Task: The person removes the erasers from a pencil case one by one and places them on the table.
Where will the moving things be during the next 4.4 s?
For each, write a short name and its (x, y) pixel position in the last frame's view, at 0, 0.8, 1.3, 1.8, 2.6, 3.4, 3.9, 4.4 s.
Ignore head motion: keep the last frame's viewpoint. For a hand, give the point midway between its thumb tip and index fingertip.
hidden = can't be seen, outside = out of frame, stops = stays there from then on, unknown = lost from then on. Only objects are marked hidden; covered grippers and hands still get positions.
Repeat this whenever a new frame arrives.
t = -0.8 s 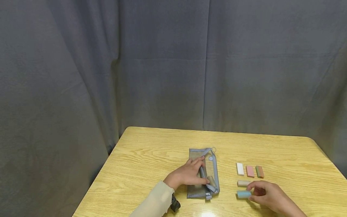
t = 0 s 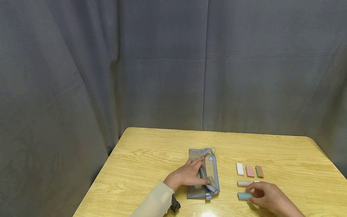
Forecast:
right hand: (244, 191) (228, 177) (220, 175) (214, 174) stops

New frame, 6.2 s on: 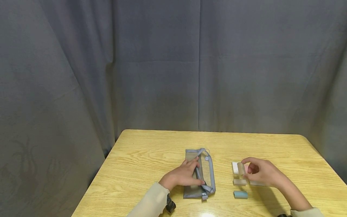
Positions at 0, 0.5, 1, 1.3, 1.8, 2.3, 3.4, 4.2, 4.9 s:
tan eraser: (241, 169) (248, 167) (255, 166) (259, 165) (266, 166) (268, 168) stops
right hand: (239, 167) (245, 165) (251, 163) (256, 163) (262, 164) (264, 165) (262, 166) (258, 160) (239, 161)

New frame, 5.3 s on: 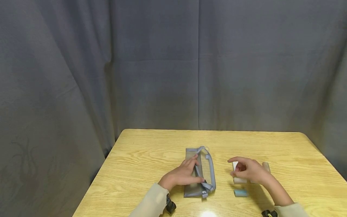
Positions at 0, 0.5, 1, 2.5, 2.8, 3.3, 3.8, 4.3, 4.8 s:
right hand: (227, 164) (217, 166) (210, 170) (206, 180) (206, 180) (205, 181) (204, 180) (206, 180) (209, 179)

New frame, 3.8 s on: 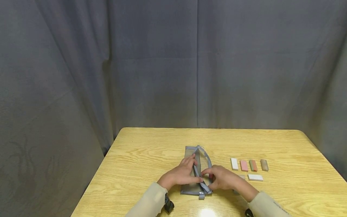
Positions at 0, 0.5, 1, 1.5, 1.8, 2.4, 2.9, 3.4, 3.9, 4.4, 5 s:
black eraser: hidden (205, 182) (207, 180) (208, 177) (210, 174) (216, 171) (227, 169) (237, 169) (246, 170) (252, 175) (255, 185)
right hand: (203, 178) (205, 178) (208, 176) (208, 173) (210, 171) (216, 168) (225, 166) (236, 166) (244, 167) (250, 171) (252, 181)

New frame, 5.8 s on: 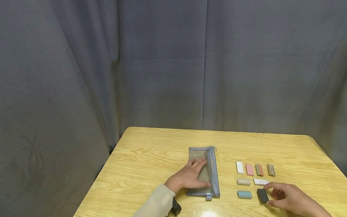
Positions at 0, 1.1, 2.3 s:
right hand: (262, 191) (260, 193) (256, 176)

